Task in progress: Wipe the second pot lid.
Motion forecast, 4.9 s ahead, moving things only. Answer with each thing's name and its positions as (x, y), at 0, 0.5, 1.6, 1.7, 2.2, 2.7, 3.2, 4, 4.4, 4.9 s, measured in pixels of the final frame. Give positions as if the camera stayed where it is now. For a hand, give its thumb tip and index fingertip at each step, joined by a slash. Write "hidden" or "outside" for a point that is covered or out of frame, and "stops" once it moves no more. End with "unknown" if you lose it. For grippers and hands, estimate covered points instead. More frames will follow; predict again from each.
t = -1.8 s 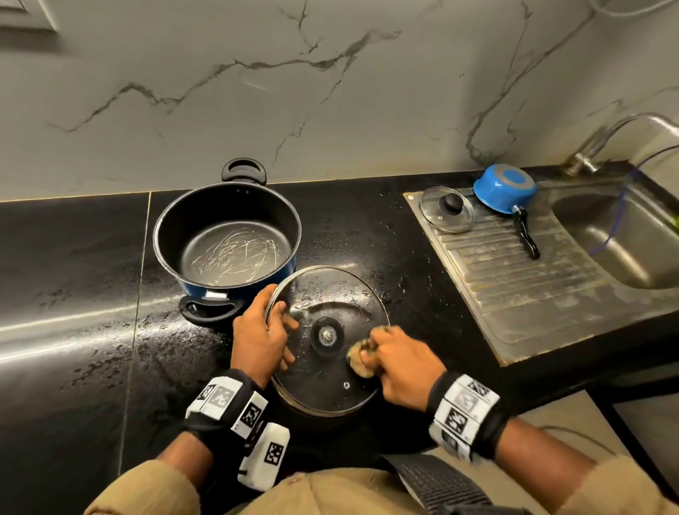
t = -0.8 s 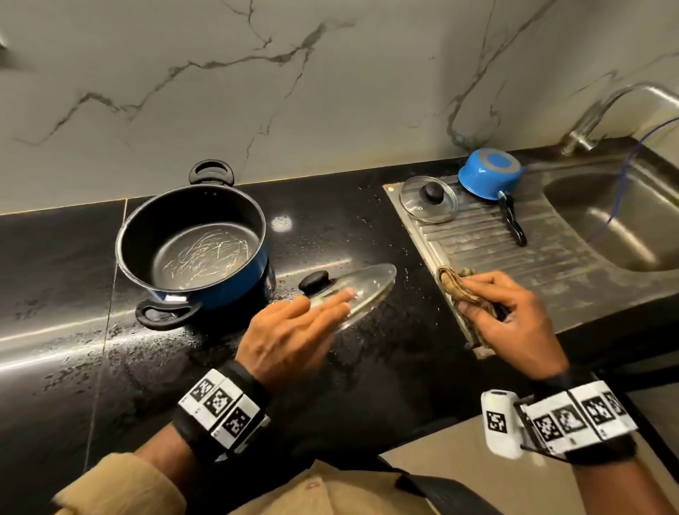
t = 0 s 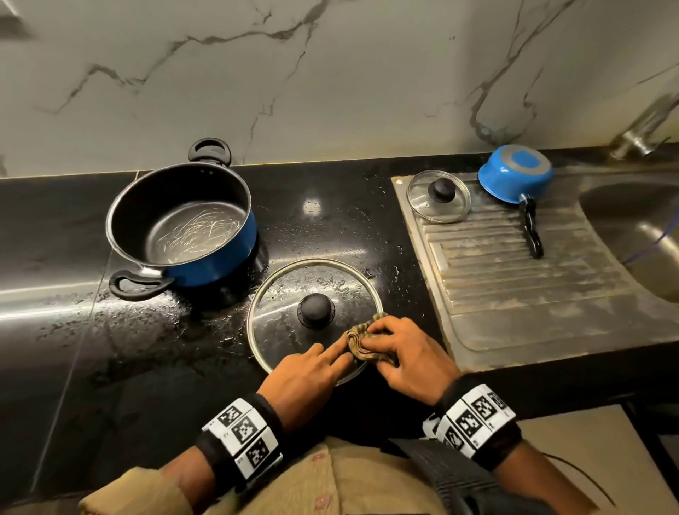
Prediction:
large glass lid with black knob: (315, 319) (313, 320) (311, 314) (311, 313) (310, 314) (311, 314) (315, 317) (328, 305) stops
beige checked cloth: (364, 340) (354, 321) (349, 331) (345, 320) (325, 277) (339, 298) (336, 283) (376, 311) (369, 320) (313, 257)
left hand: (326, 391)/(350, 357) (328, 308)/(323, 299) (324, 303)/(317, 296) (325, 304)/(316, 298) (324, 301)/(318, 293) (326, 304)/(319, 295) (332, 308)/(322, 292) (333, 309)/(347, 290) (338, 315)/(352, 291) (334, 317)/(334, 308)
right hand: (379, 365)/(357, 345) (360, 368)/(341, 327) (365, 369)/(348, 332) (361, 346)/(343, 314) (339, 296)/(329, 278) (354, 315)/(339, 300) (351, 300)/(335, 282) (393, 334)/(374, 306) (373, 345)/(366, 318) (329, 266)/(309, 259)

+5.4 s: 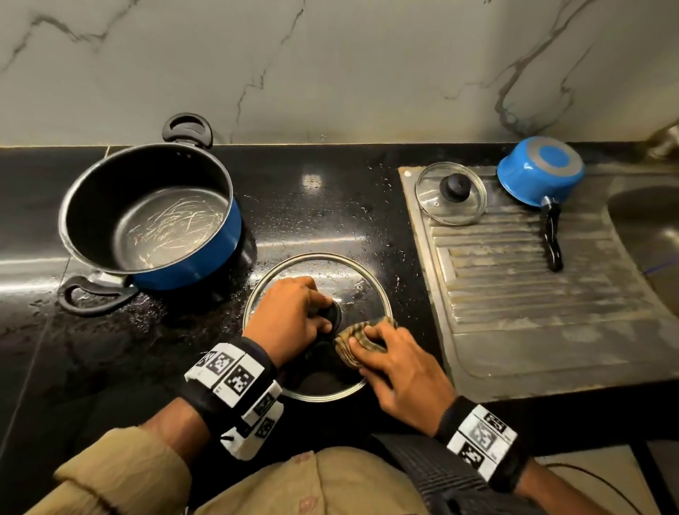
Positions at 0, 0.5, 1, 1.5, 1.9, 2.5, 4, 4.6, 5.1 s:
beige checked cloth: (359, 342) (297, 268) (365, 351) (380, 347) (359, 355) (291, 273) (373, 343) (350, 297) (426, 360)
left hand: (332, 326)/(334, 303) (329, 329)/(329, 306) (339, 322)/(333, 307) (331, 331)/(330, 314) (327, 337)/(335, 304) (319, 339)/(319, 328) (327, 330)/(333, 310) (327, 328)/(336, 320) (330, 336)/(327, 315)
right hand: (364, 373)/(348, 345) (313, 279)/(295, 270) (376, 369)/(357, 345) (390, 355)/(375, 330) (366, 372)/(353, 341) (313, 279)/(289, 274) (372, 360)/(366, 339) (354, 309)/(346, 291) (417, 365)/(412, 341)

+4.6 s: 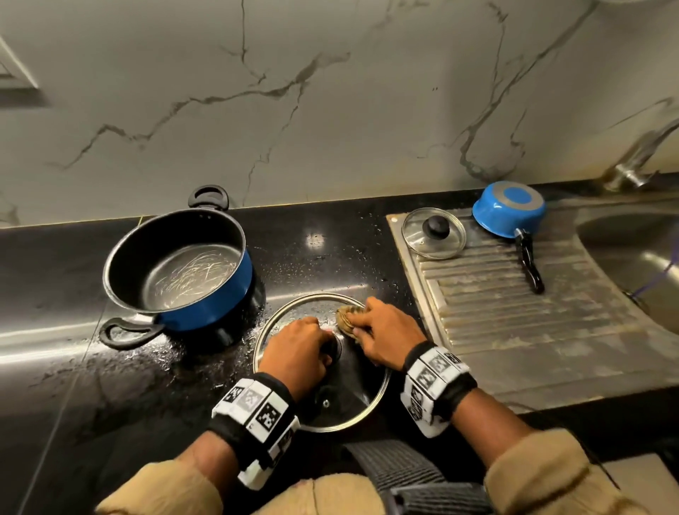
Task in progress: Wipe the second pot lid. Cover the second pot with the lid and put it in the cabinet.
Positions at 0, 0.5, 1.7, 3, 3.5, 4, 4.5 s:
large glass lid with black knob: (323, 361) (326, 365) (174, 243) (181, 260) (168, 257) (168, 257) (176, 259)
beige checked cloth: (347, 319) (417, 366) (364, 373) (343, 372) (307, 375) (286, 343) hidden
left hand: (330, 351)/(338, 344) (333, 359)/(330, 341) (168, 227)/(164, 206) (177, 248)/(181, 234) (100, 297)/(117, 282) (97, 346)/(111, 324) (125, 352)/(115, 337)
right hand: (354, 335)/(346, 320) (416, 382)/(409, 360) (365, 435)/(359, 397) (352, 407)/(354, 379) (329, 368)/(340, 355) (237, 213)/(232, 201) (228, 219)/(220, 195)

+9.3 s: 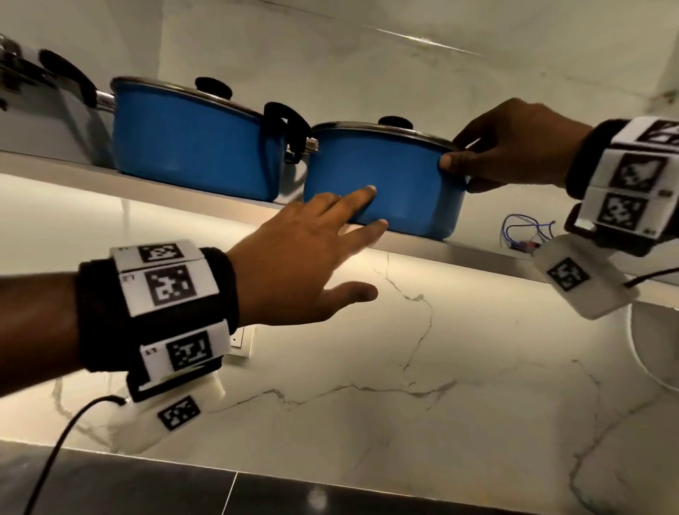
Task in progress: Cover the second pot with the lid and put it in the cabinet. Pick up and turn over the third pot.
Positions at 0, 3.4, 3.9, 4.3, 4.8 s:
small blue saucepan with long black handle: hidden outside (431, 472) (387, 480) (370, 493)
left hand: (377, 290)/(376, 229) outside outside outside outside
right hand: (435, 158)/(447, 158) outside outside outside outside

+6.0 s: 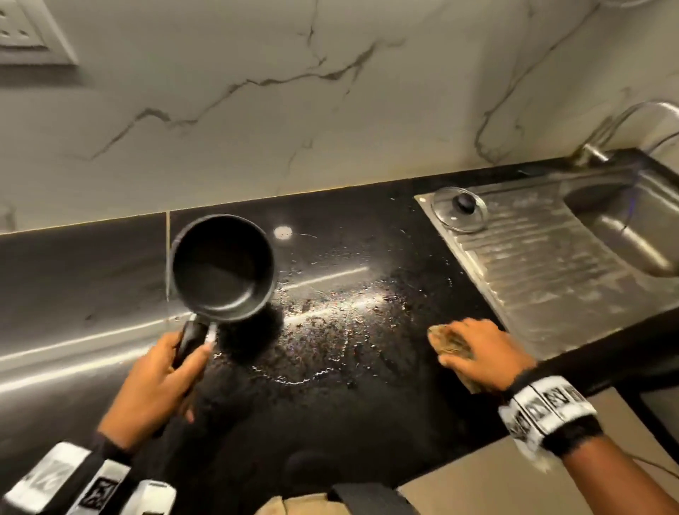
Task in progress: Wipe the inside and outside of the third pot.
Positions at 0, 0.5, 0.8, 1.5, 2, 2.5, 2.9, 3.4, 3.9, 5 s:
beige checked cloth: (453, 348) (375, 298) (302, 265) (293, 307) (253, 334) (265, 338) (225, 359) hidden hidden (256, 317)
small blue saucepan with long black handle: (222, 268) (258, 298) (258, 300) (265, 300) (265, 297) (267, 300) (248, 323) (248, 329) (249, 328) (257, 328)
left hand: (211, 350)/(199, 356) (231, 362)/(217, 376) (233, 362)/(217, 373) (243, 364)/(226, 375) (240, 363)/(230, 370) (186, 316)/(148, 298) (190, 314)/(122, 300) (206, 337)/(203, 330) (210, 332)/(206, 323) (208, 380)/(209, 343)
right hand: (441, 361)/(446, 339) (381, 312)/(364, 297) (317, 320)/(300, 302) (307, 354)/(281, 329) (250, 362)/(225, 324) (296, 357)/(285, 348) (242, 377)/(235, 362) (260, 360)/(277, 360) (264, 355)/(292, 345) (259, 326)/(264, 314)

